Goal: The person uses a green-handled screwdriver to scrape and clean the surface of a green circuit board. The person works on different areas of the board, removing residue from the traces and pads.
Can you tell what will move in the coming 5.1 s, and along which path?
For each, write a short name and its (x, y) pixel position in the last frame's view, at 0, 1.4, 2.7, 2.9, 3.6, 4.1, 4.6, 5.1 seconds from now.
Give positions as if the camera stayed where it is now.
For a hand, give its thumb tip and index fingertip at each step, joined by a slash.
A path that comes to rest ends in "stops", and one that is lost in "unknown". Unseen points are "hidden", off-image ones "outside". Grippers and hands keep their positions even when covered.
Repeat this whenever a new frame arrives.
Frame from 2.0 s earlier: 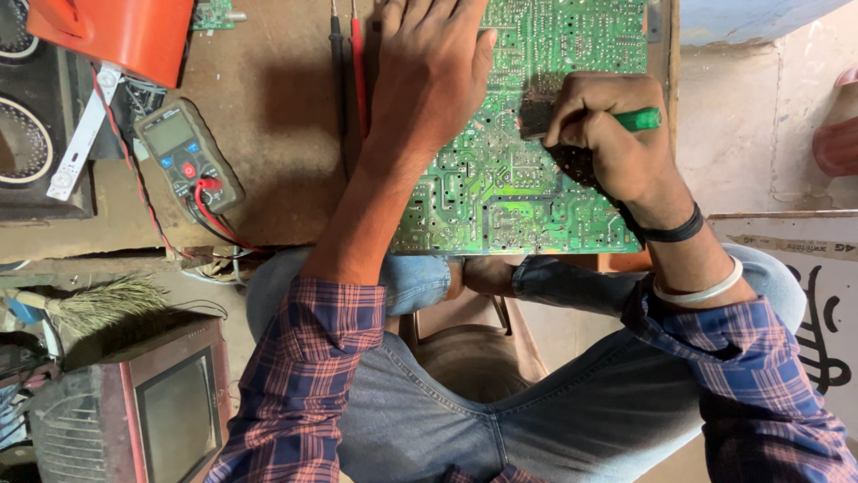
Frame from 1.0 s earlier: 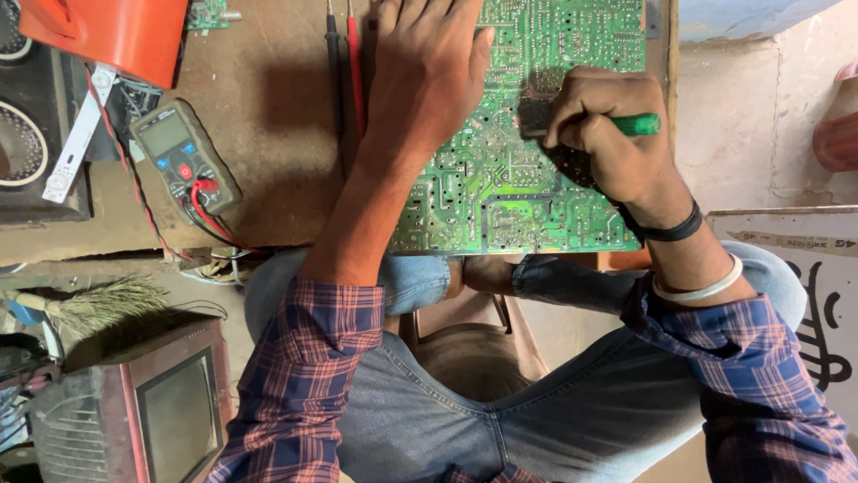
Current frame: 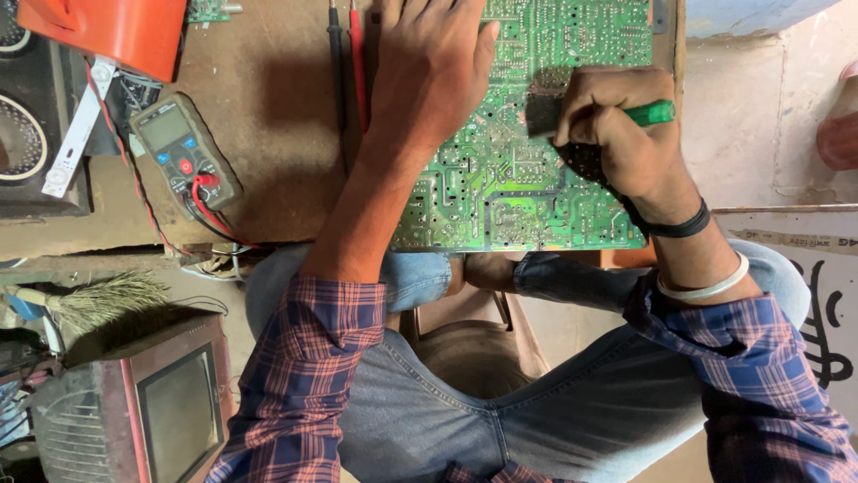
green-handled screwdriver: (617, 119) (645, 104) (634, 102) (619, 80) (628, 103) stops
right hand: (588, 127)/(568, 135) (614, 93)/(601, 125) (609, 93)/(585, 117) (602, 81)/(586, 99) (607, 112)/(591, 121) (612, 106)/(605, 119) (610, 110)/(600, 125) (607, 108)/(599, 129)

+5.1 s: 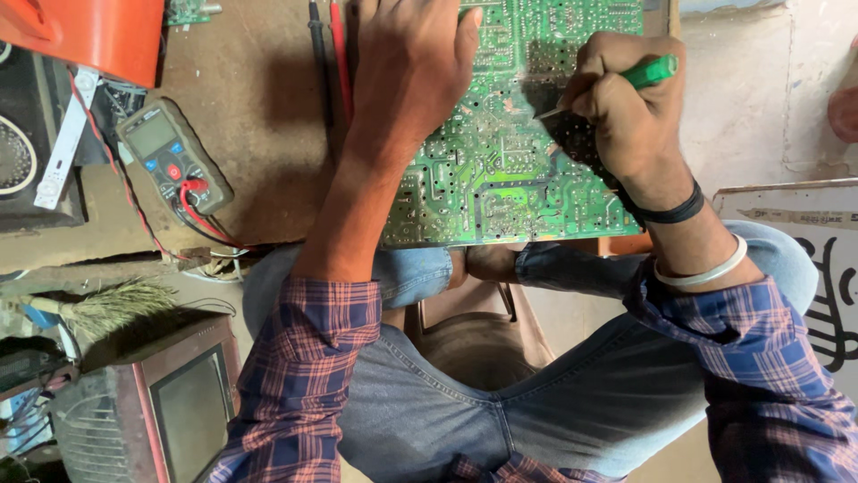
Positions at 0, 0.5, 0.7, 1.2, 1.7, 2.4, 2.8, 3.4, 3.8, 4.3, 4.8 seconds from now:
green-handled screwdriver: (619, 83) (606, 100) (614, 94) (602, 97) (605, 99) (597, 106) (593, 100) (591, 92) (591, 99) (583, 117) (582, 112)
left hand: (478, 12)/(459, 0) (476, 20)/outside (480, 18)/outside (480, 19)/outside (479, 18)/outside (481, 20)/outside (478, 15)/outside (480, 14)/outside stops
right hand: (595, 90)/(589, 112) (589, 107)/(580, 120) (591, 98)/(585, 113) (587, 105)/(579, 117) (590, 105)/(576, 120) (582, 112)/(570, 127) (570, 110)/(557, 121) (569, 97)/(556, 112) (560, 95)/(563, 118) (543, 106)/(567, 130) (541, 99)/(567, 123)

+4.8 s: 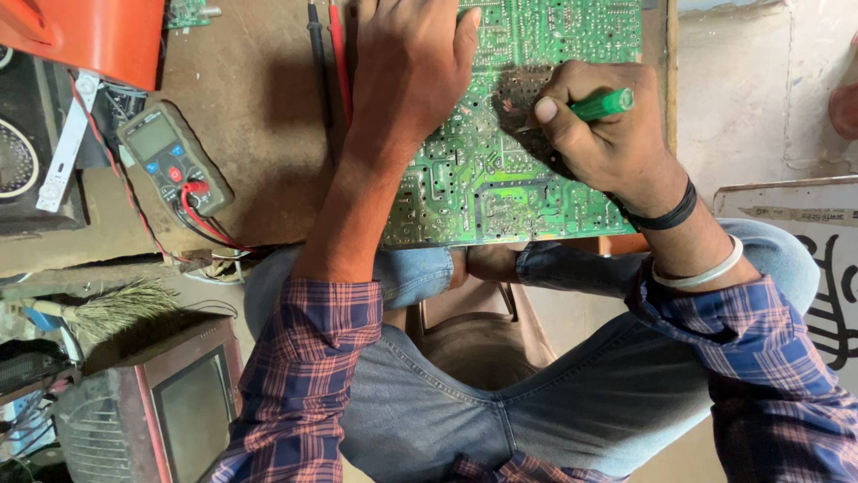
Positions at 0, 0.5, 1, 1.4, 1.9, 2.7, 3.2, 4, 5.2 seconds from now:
green-handled screwdriver: (581, 111) (591, 94) (593, 85) (591, 85) (592, 84) (584, 92) (583, 92) (580, 101) (582, 94)
right hand: (539, 100)/(565, 123) (555, 85)/(561, 115) (560, 79)/(562, 106) (567, 82)/(559, 100) (559, 77)/(563, 107) (545, 82)/(556, 110) (548, 84)/(550, 105) (542, 95)/(557, 117) (545, 84)/(551, 106)

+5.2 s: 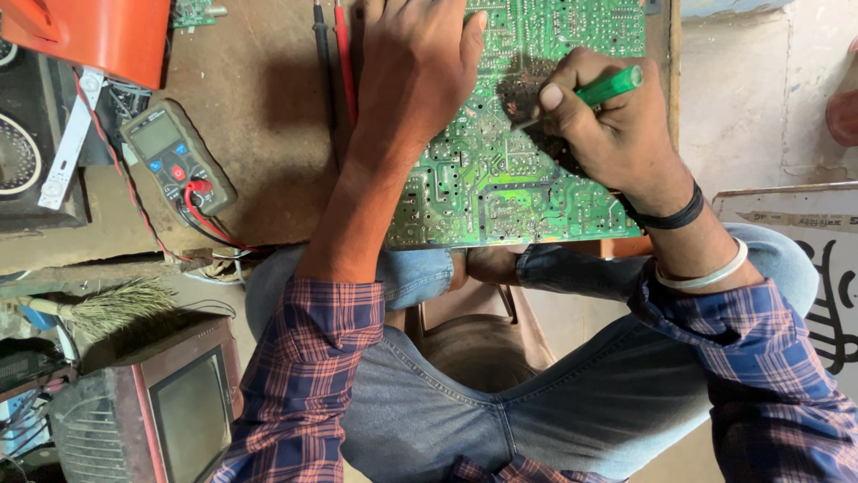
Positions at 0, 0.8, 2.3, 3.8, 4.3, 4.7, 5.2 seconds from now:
green-handled screwdriver: (587, 97) (590, 89) (576, 94) (581, 107) (583, 105) (579, 106) (577, 113)
right hand: (550, 86)/(556, 109) (565, 88)/(548, 96) (548, 90)/(535, 104) (558, 114)/(534, 116) stops

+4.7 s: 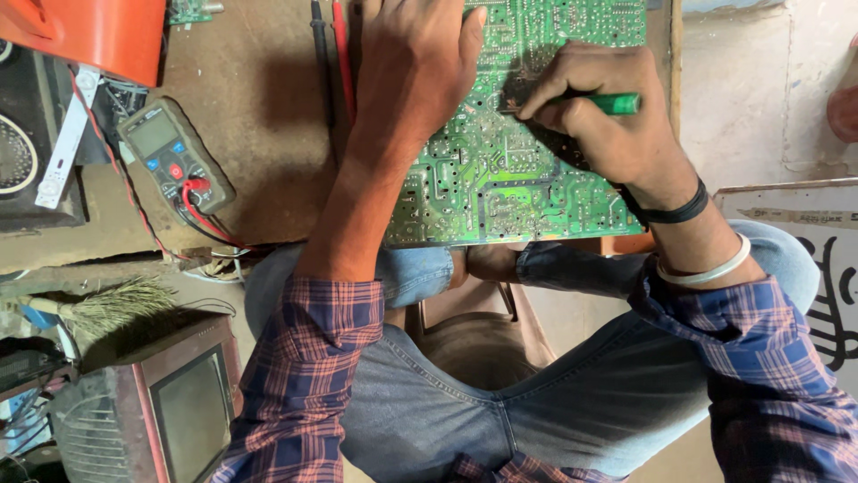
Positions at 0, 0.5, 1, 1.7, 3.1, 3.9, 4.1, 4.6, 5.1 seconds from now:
green-handled screwdriver: (585, 105) (582, 111) (585, 111) (595, 110) (578, 115) (578, 113) (576, 117) (574, 122) (572, 127)
right hand: (571, 112)/(539, 114) (568, 114)/(540, 120) (564, 116)/(540, 123) (570, 120)/(544, 128) (561, 115)/(536, 122) (559, 116)/(533, 121) (557, 118)/(534, 124) (555, 129)/(530, 130) (550, 133)/(525, 131)

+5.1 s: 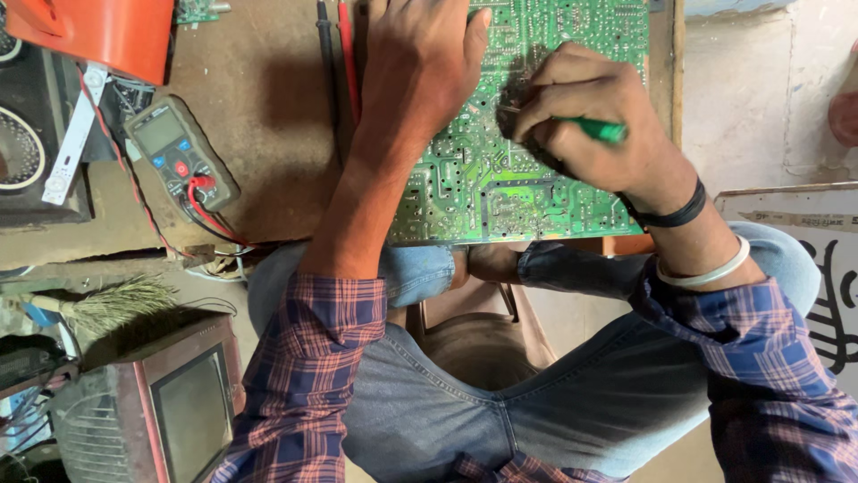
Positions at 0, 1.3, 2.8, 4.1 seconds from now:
left hand: (490, 14)/(469, 3) (489, 14)/(466, 2) (491, 18)/outside (477, 43)/outside
right hand: (556, 132)/(531, 131) (557, 132)/(533, 132) (555, 131)/(536, 133) (539, 158)/(523, 153)

